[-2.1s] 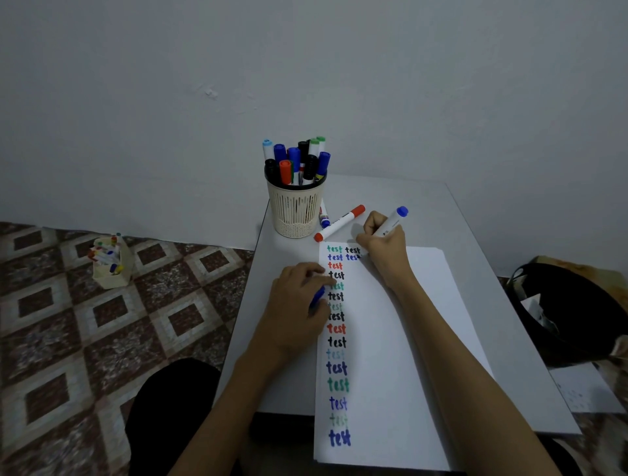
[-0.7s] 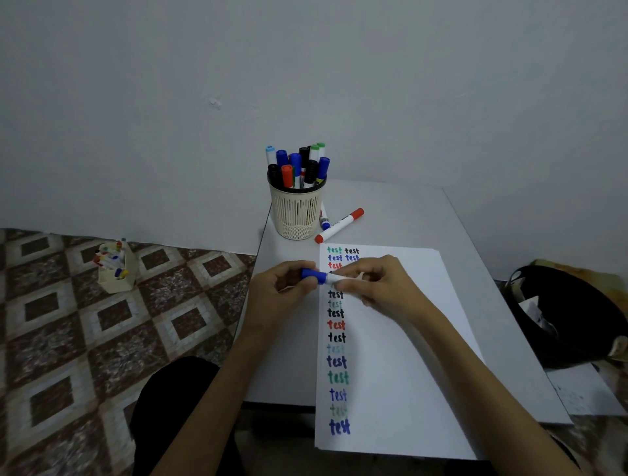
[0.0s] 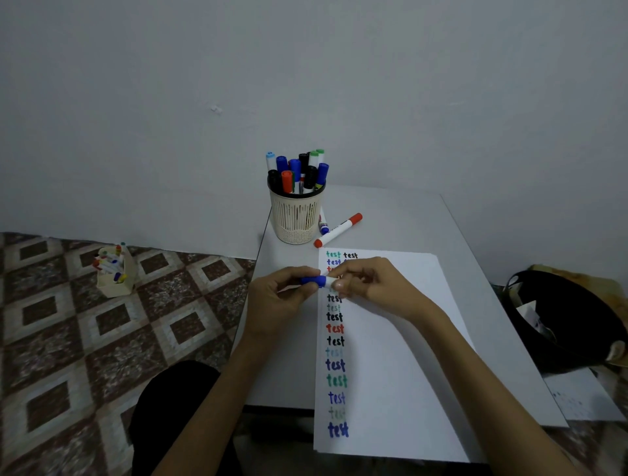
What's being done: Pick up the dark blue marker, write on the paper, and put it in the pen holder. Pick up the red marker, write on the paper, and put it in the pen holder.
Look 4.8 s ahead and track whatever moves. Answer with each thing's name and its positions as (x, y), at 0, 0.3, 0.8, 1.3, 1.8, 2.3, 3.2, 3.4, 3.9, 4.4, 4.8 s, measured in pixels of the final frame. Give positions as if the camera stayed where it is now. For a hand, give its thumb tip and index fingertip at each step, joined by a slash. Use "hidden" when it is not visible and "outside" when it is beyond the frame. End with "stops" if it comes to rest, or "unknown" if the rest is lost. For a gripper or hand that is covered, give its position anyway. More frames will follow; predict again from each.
white marker with dark blue cap: (333, 282) (339, 223) (302, 177) stops
white marker with red cap: (339, 230) (339, 230) (339, 230) (339, 230) (347, 219) (334, 259) (384, 228) (386, 234) (382, 241) stops
left hand: (314, 286)/(315, 269) (314, 285)/(307, 252) (323, 295)/(327, 283) (323, 293)/(327, 281) (321, 291)/(327, 279) (319, 276)/(322, 283) (316, 274)/(318, 272) (314, 285)/(324, 263) (325, 295)/(326, 284) stops
right hand: (332, 282)/(327, 280) (340, 225)/(337, 216) (300, 168)/(303, 142) (348, 182)/(341, 140) (351, 222)/(353, 218) (315, 268)/(325, 269) (352, 231)/(364, 230) (363, 232)/(365, 228) (352, 252)/(366, 248) stops

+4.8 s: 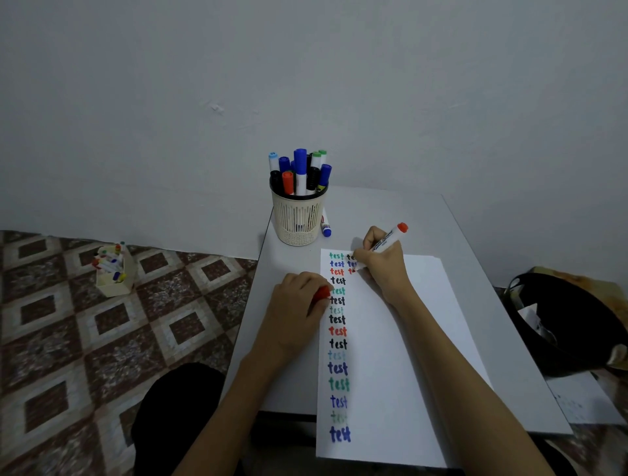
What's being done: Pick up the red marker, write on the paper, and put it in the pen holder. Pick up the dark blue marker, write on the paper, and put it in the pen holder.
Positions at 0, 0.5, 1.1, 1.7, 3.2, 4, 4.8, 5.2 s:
white marker with red cap: (383, 242) (383, 243) (388, 243) (389, 242) (334, 285) (349, 210) (321, 177) (321, 177)
left hand: (328, 297)/(328, 287) (328, 298)/(328, 287) (328, 297)/(327, 287) (329, 297)/(329, 287) (320, 288)/(320, 280) (323, 291)/(313, 255) (328, 297)/(328, 287) (336, 303)/(332, 286)
right hand: (354, 254)/(367, 254) (354, 253)/(368, 254) (363, 252)/(375, 252) (364, 252)/(375, 251) (322, 294)/(323, 285) (336, 214)/(340, 197) (346, 171)/(340, 141) (329, 229)/(329, 229)

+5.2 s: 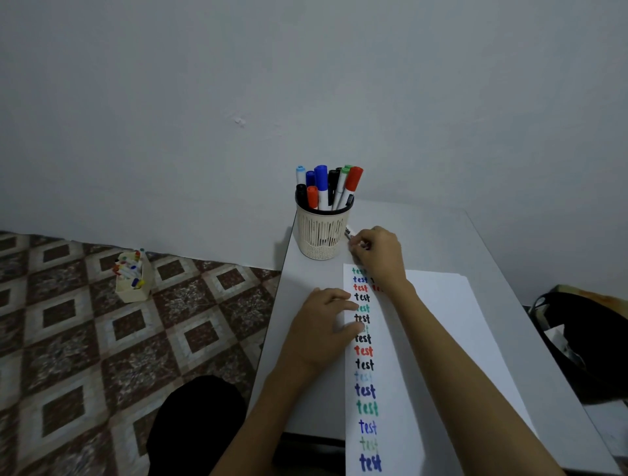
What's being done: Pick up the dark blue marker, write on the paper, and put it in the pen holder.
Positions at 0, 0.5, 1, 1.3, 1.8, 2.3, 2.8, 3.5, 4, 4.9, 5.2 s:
dark blue marker with printed label: (351, 237) (400, 267) (381, 287) (384, 289) (448, 265) (423, 271) (419, 273) (424, 273) (431, 271) (429, 273) (439, 273)
left hand: (362, 321)/(357, 302) (361, 305)/(339, 268) (357, 302)/(360, 302) (359, 304)/(367, 309) (356, 311)/(352, 298) (371, 324)/(357, 302) (370, 323)/(357, 302) (370, 324)/(356, 304) (369, 322)/(356, 303) (370, 323)/(356, 305) (365, 320)/(356, 302)
right hand: (352, 243)/(351, 243) (413, 252)/(408, 251) (353, 288)/(355, 291) (356, 289)/(362, 293) (416, 250)/(422, 251) (382, 272)/(399, 278) (381, 277)/(397, 280) (385, 275)/(402, 279) (392, 275)/(408, 278) (394, 273)/(410, 277) (399, 276)/(416, 276)

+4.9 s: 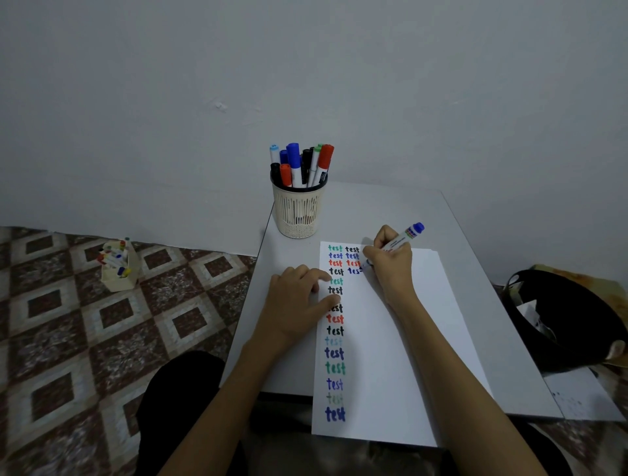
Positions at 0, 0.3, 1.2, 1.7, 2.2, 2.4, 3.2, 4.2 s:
dark blue marker with printed label: (394, 243) (404, 243) (376, 265) (344, 272) (336, 279) (334, 286) (321, 141) (305, 152)
left hand: (340, 292)/(330, 278) (336, 290)/(330, 276) (324, 283)/(323, 267) (320, 280)/(317, 267) (318, 283)/(317, 272) (321, 284)/(318, 275) (335, 287)/(327, 257) (334, 291)/(328, 260)
right hand: (367, 248)/(380, 250) (371, 251)/(386, 249) (362, 268)/(370, 264) (353, 277)/(349, 269) (328, 285)/(330, 280) (331, 286)/(329, 291) (319, 144)/(344, 92) (305, 136)/(310, 114)

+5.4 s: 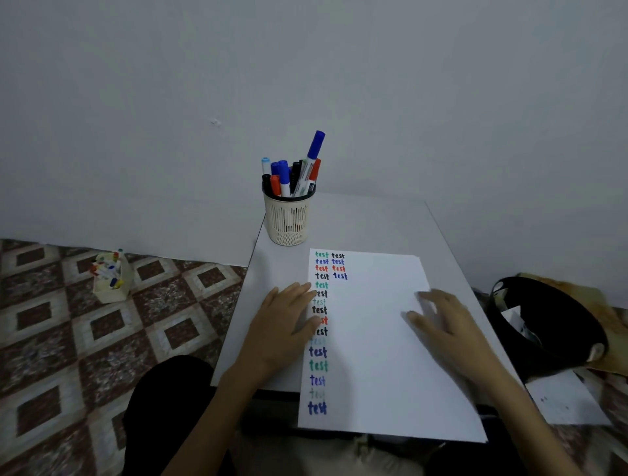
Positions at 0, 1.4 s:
white paper with colored test words: (378, 335) (371, 301)
left hand: (319, 316)/(315, 282) (320, 357)/(330, 347)
right hand: (407, 314)/(417, 297) (385, 362)/(379, 354)

